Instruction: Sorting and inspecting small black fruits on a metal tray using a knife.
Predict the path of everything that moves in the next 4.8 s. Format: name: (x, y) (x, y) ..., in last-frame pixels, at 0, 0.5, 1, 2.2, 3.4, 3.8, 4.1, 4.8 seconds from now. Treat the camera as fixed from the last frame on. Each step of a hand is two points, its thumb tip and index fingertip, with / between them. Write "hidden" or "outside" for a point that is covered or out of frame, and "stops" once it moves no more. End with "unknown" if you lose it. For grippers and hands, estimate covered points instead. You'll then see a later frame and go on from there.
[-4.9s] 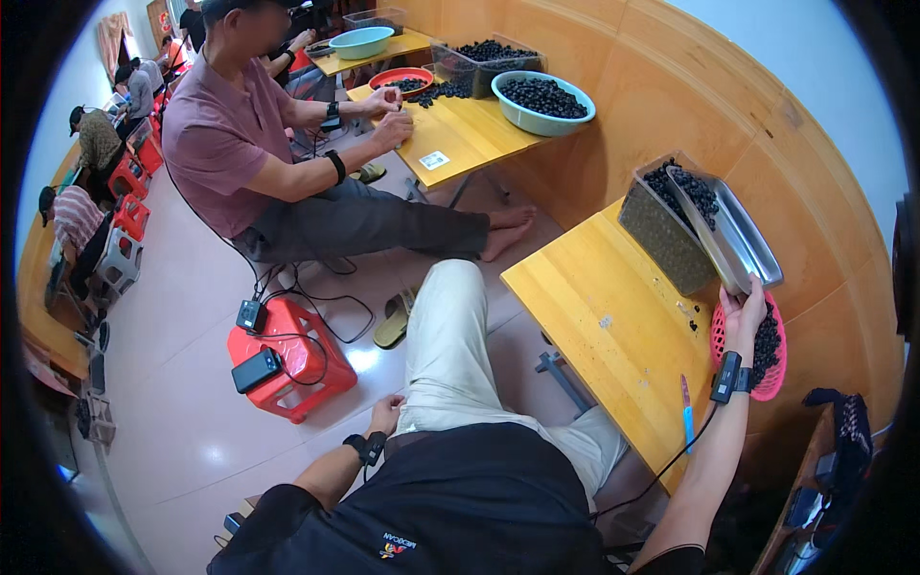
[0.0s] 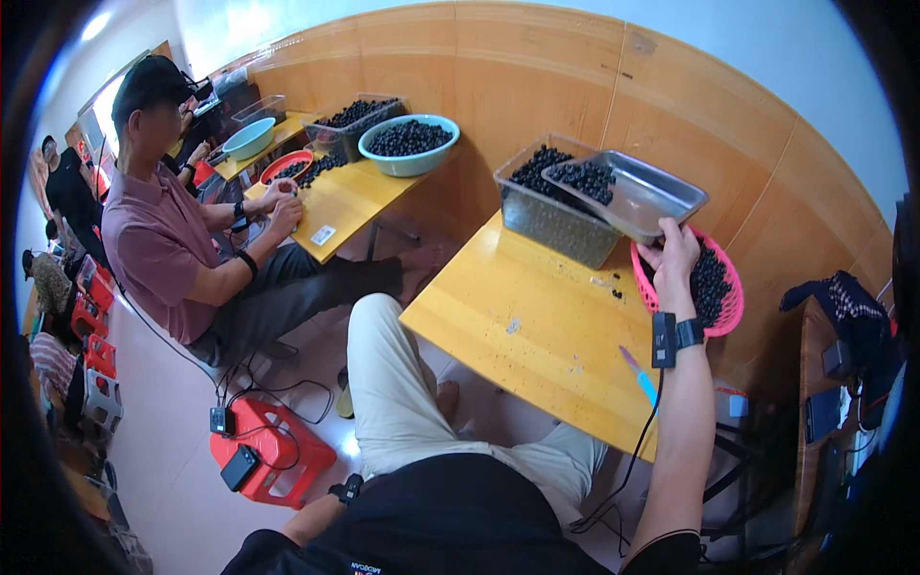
small black fruit: hidden hidden hidden hidden hidden (486, 422) (498, 398) (572, 170)
right hand: (664, 218)/(664, 213) (661, 203)/(658, 203) (666, 219)/(665, 222) (507, 377)/(506, 386) (488, 395)/(490, 406) (468, 424)/(467, 426) (477, 399)/(478, 404) (559, 173)/(568, 167)

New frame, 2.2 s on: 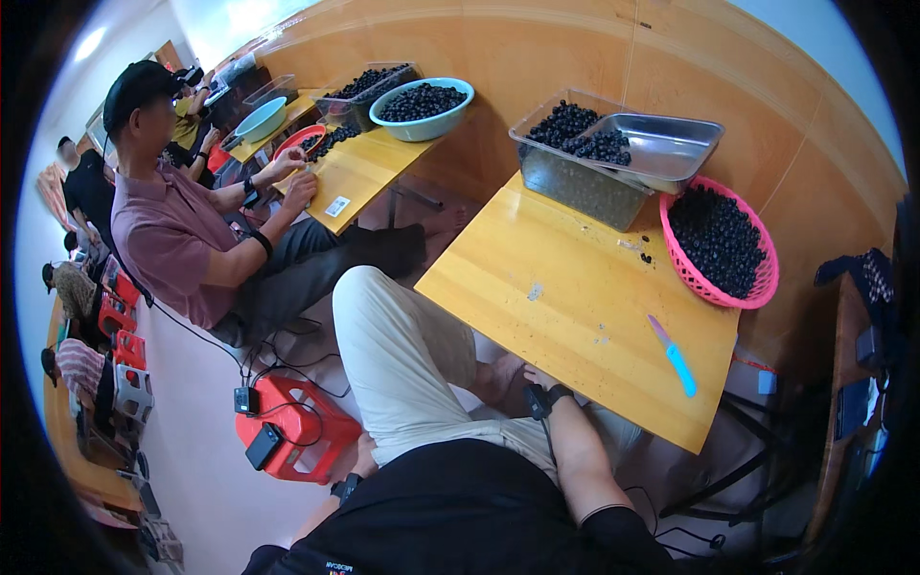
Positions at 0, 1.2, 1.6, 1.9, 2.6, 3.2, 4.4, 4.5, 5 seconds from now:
small black fruit: hidden hidden (505, 397) (515, 373) (591, 126) hidden hidden hidden hidden
left hand: (380, 427)/(384, 423) (392, 422)/(395, 419) (394, 403)/(398, 400) (398, 369)/(401, 366) (407, 372)/(410, 368) (414, 370)/(417, 366) (403, 333)/(403, 324) stops
right hand: (532, 346)/(530, 355) (510, 365)/(513, 377) (486, 399)/(486, 400) (492, 374)/(494, 379) (577, 129)/(587, 123) (633, 183)/(640, 168) (647, 271)/(657, 252) (644, 272)/(654, 254) (646, 172)/(651, 144)

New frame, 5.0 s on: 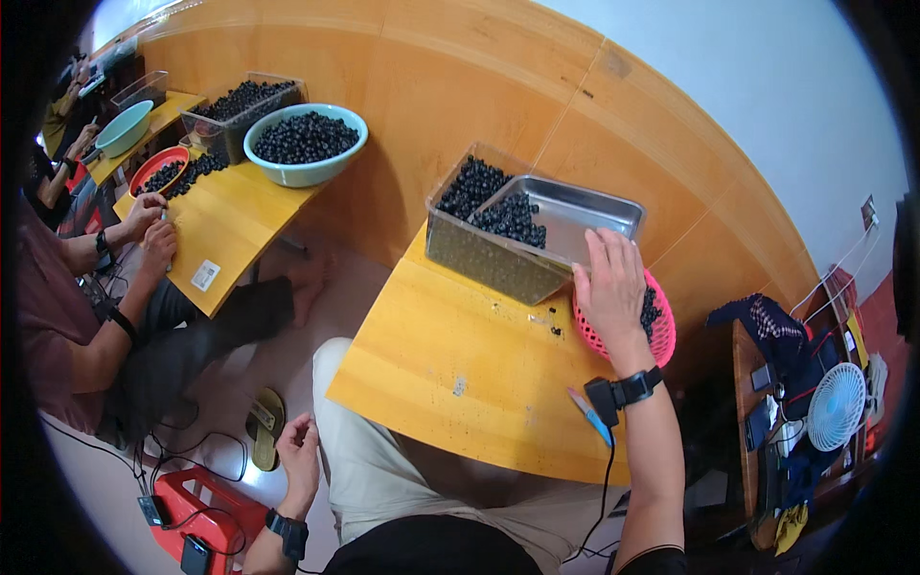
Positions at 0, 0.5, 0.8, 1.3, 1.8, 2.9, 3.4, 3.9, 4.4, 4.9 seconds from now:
rectangular metal tray: (558, 223) (564, 225) (600, 221) (576, 243) (501, 310) (460, 373) (458, 373) (459, 377) (464, 383) (470, 376)
left hand: (312, 427)/(310, 417) (316, 436)/(314, 427) (315, 438)/(314, 429) (318, 437)/(316, 426) (314, 422)/(313, 410) (381, 447)/(379, 447) (447, 492)/(454, 479) (394, 458)/(395, 443) (348, 415)/(343, 400) (405, 399)/(403, 391)
right hand: (584, 266)/(595, 240) (581, 273)/(592, 272) (621, 280)/(634, 288) (609, 323)/(627, 335) (572, 397)/(586, 399) (545, 414)/(548, 409) (482, 474)/(490, 452) (493, 483)/(489, 474) (553, 437)/(553, 431) (575, 381)/(564, 363)

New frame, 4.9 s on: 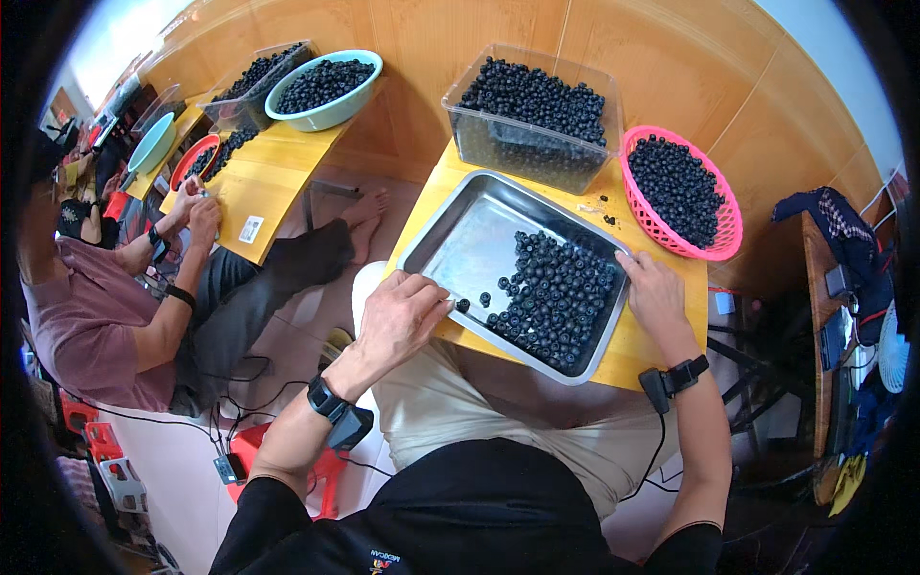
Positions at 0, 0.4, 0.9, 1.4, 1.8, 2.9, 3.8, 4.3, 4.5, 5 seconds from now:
blue-handled knife: (655, 314) (655, 310) (654, 306) (656, 303) (655, 306) (793, 554) outside (755, 563) (739, 427) (598, 318)
small black fruit: (463, 305) (469, 287) (483, 298) (489, 303) (489, 300) (490, 285) (493, 296) (493, 295) (496, 287) (523, 286)
left hand: (444, 305)/(441, 297) (477, 300)/(476, 279) (481, 309)/(485, 297) (481, 316)/(492, 302) (485, 313)/(496, 301) (490, 295)/(490, 284) (493, 305)/(493, 292) (497, 302)/(492, 296) (499, 294)/(497, 288) (509, 282)/(514, 275)
right hand: (636, 277)/(622, 257) (640, 271)/(629, 245) (658, 327)/(670, 311) (647, 324)/(655, 318) (648, 321)/(654, 317) unknown

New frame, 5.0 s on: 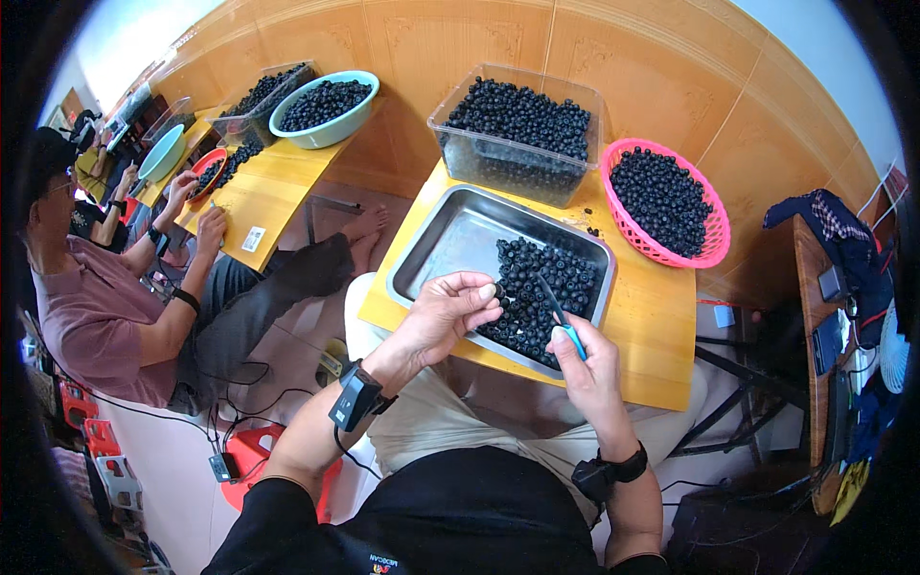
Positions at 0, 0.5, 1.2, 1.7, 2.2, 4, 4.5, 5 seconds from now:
blue-handled knife: (562, 319) (532, 318) (530, 322) (524, 327) (531, 326) (653, 314) (633, 324) (619, 336)
small black fruit: (497, 292) (506, 299) (501, 305) (498, 315) (502, 321) hidden hidden hidden
left hand: (485, 288)/(490, 282) (490, 292)/(502, 285) (487, 300)/(500, 294) (487, 310)/(499, 304) (486, 319)/(497, 311) (496, 322)/(495, 311) (497, 311)/(502, 295) (502, 308)/(502, 298)
right hand: (555, 332)/(555, 317) (535, 329)/(540, 305) (531, 335)/(539, 309) (521, 341)/(532, 312) (524, 341)/(538, 315) (638, 309)/(640, 304) (617, 329)/(618, 325) (604, 337)/(606, 334)

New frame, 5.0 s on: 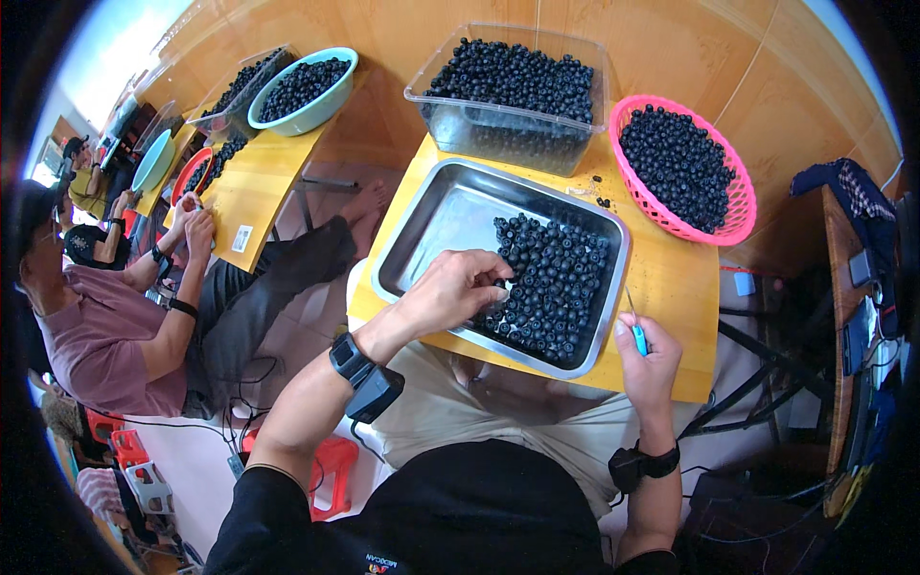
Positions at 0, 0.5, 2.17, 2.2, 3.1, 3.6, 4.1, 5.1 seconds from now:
blue-handled knife: (635, 325) (616, 329) (579, 307) (575, 310) (542, 318) (533, 327) (522, 348) (674, 285)
small black fruit: (502, 285) (501, 283) (512, 281) (511, 281) (506, 310) (500, 312) (503, 344) hidden
left hand: (503, 296)/(503, 284) (503, 292)/(508, 279) (494, 280)/(506, 273) (495, 281)/(506, 274) (490, 308)/(505, 301) (483, 309)/(500, 304) (502, 343)/(517, 334) (532, 361)/(526, 342)
right hand: (618, 326)/(620, 321) (598, 333)/(601, 324) (580, 327)/(583, 305) (575, 328)/(580, 303) (533, 335)/(549, 305) (524, 347)/(537, 313) (505, 360)/(512, 325) (660, 282)/(665, 275)

